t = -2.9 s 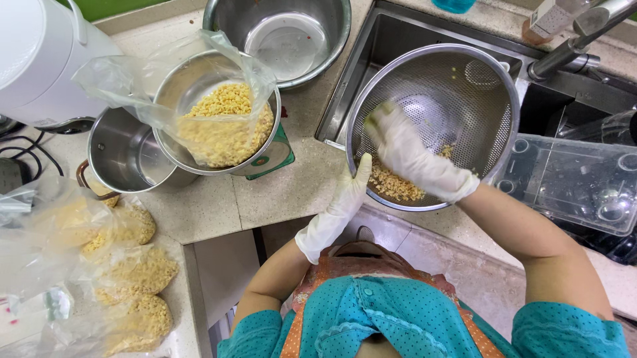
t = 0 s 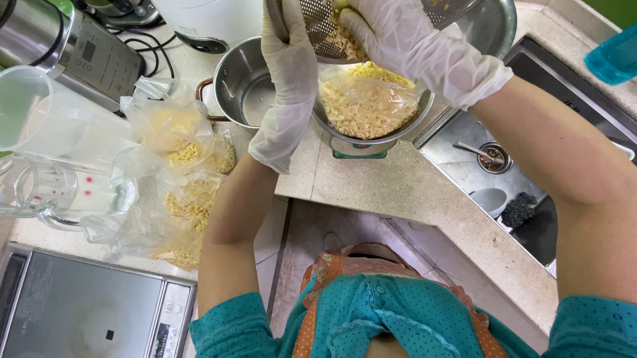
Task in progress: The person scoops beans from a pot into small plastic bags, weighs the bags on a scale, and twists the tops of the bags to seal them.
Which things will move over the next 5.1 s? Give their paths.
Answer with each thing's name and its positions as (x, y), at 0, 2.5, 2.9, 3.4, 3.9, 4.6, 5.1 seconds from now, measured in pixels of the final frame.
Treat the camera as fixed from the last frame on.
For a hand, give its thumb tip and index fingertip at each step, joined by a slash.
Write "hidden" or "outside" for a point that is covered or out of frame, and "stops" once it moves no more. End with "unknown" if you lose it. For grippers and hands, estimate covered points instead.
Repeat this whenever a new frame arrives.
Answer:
round metal mesh strainer: (348, 18) outside outside outside outside outside (329, 11)
left hand: (294, 9)/outside outside (291, 3)/outside (308, 4)/outside (292, 5)/outside outside outside

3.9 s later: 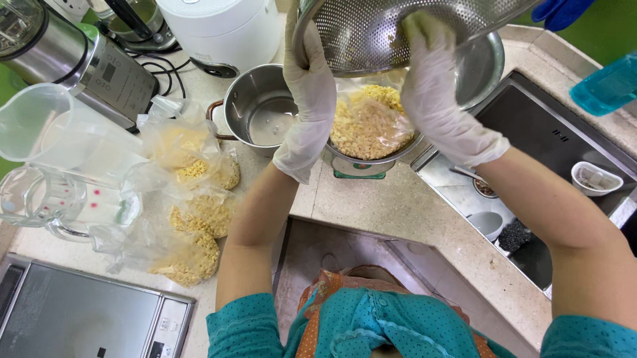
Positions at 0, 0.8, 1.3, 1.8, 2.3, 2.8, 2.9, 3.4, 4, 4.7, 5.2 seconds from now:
round metal mesh strainer: (403, 22) (391, 20) (344, 39) (347, 43) (533, 115) (480, 197) (465, 176) stops
clear plastic bag of beans: (370, 122) (370, 122) (370, 122) (370, 122) (370, 122) (370, 122) (370, 122) (345, 124) (430, 110) (475, 212) (476, 292)
left hand: (311, 37)/(298, 11) (312, 30)/(304, 7) (308, 22)/(309, 20) (317, 16)/(329, 32) (482, 141)/(453, 110) (393, 141)/(401, 121) (348, 107)/(355, 86) (314, 51)/(315, 40) (412, 106)/(408, 70) (448, 257)/(483, 177) (479, 285)/(492, 282)
right hand: (407, 39)/(410, 4) (415, 73)/(392, 49) (385, 99)/(356, 62) (453, 60)/(469, 32) (523, 171)/(523, 164) (496, 207)/(505, 221) (503, 188)/(537, 202) (418, 42)/(414, 55) (491, 71)/(491, 80) (546, 202)/(530, 195) (571, 200)/(576, 205)

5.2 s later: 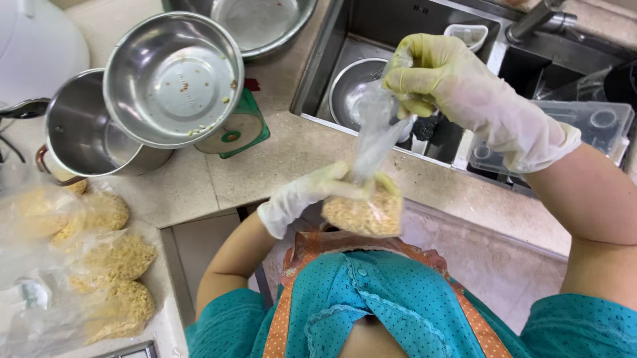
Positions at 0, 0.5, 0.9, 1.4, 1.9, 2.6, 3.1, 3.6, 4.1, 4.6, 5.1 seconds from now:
clear plastic bag of beans: (363, 209) (342, 151) (439, 144) (320, 174) (181, 238) (117, 241) (82, 217) (82, 214) (95, 212) (82, 213) outside
left hand: (366, 200)/(383, 190) (347, 115)/(343, 107) (422, 112)/(416, 104) (302, 150)/(301, 154) (200, 222)/(195, 220) (146, 218)/(136, 211) (125, 204)/(119, 205) (123, 203)/(125, 201) (138, 199)/(144, 198) (124, 195)/(127, 195) (36, 316)/(14, 321)
right hand: (386, 84)/(394, 87) (449, 96)/(454, 99) (389, 156)/(381, 148) (319, 161)/(322, 153) (210, 233)/(196, 226) (137, 218)/(128, 201) (128, 206)/(118, 199) (131, 198)/(127, 196) (127, 196)/(123, 193) (116, 201)/(113, 196) (28, 269)/(24, 265)

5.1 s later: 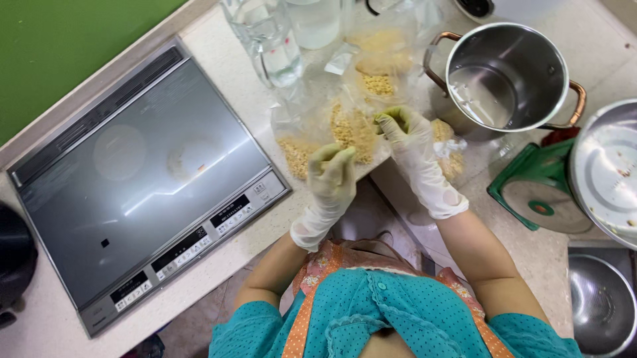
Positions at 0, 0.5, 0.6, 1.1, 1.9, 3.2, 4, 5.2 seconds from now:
clear plastic bag of beans: (300, 155) (311, 149) (315, 147) (365, 181) (396, 154) (404, 175) (374, 166) (332, 170)
left hand: (348, 152)/(347, 145) (294, 109)/(291, 101) (291, 102)/(290, 93) (371, 133)/(365, 102) (373, 149)/(429, 166) (401, 183)/(403, 192) (374, 179)/(392, 179) (345, 177)/(358, 167)
right hand: (381, 119)/(380, 111) (323, 126)/(325, 114) (336, 127)/(340, 113) (369, 146)/(381, 101) (398, 287)/(400, 275) (420, 196)/(425, 197) (398, 194)/(407, 191) (356, 167)/(352, 154)

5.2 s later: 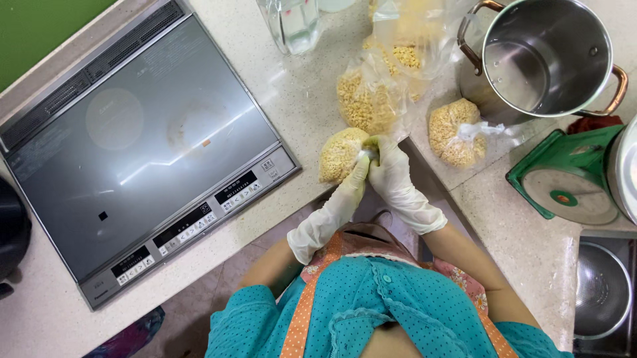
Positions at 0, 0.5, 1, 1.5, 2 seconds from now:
clear plastic bag of beans: (344, 154) (342, 146) (346, 147) (331, 147) (332, 151)
clear plastic bag of beans: (366, 100) (366, 100) (366, 100) (366, 100) (379, 120)
left hand: (360, 163)/(373, 153) (340, 150)/(366, 145) (351, 153)/(362, 154) (337, 127)/(324, 112) (379, 82)/(376, 81)
right hand: (372, 154)/(370, 139) (368, 150)/(368, 135) (372, 145)/(362, 129) (401, 105)/(413, 97) (412, 134)/(415, 128)

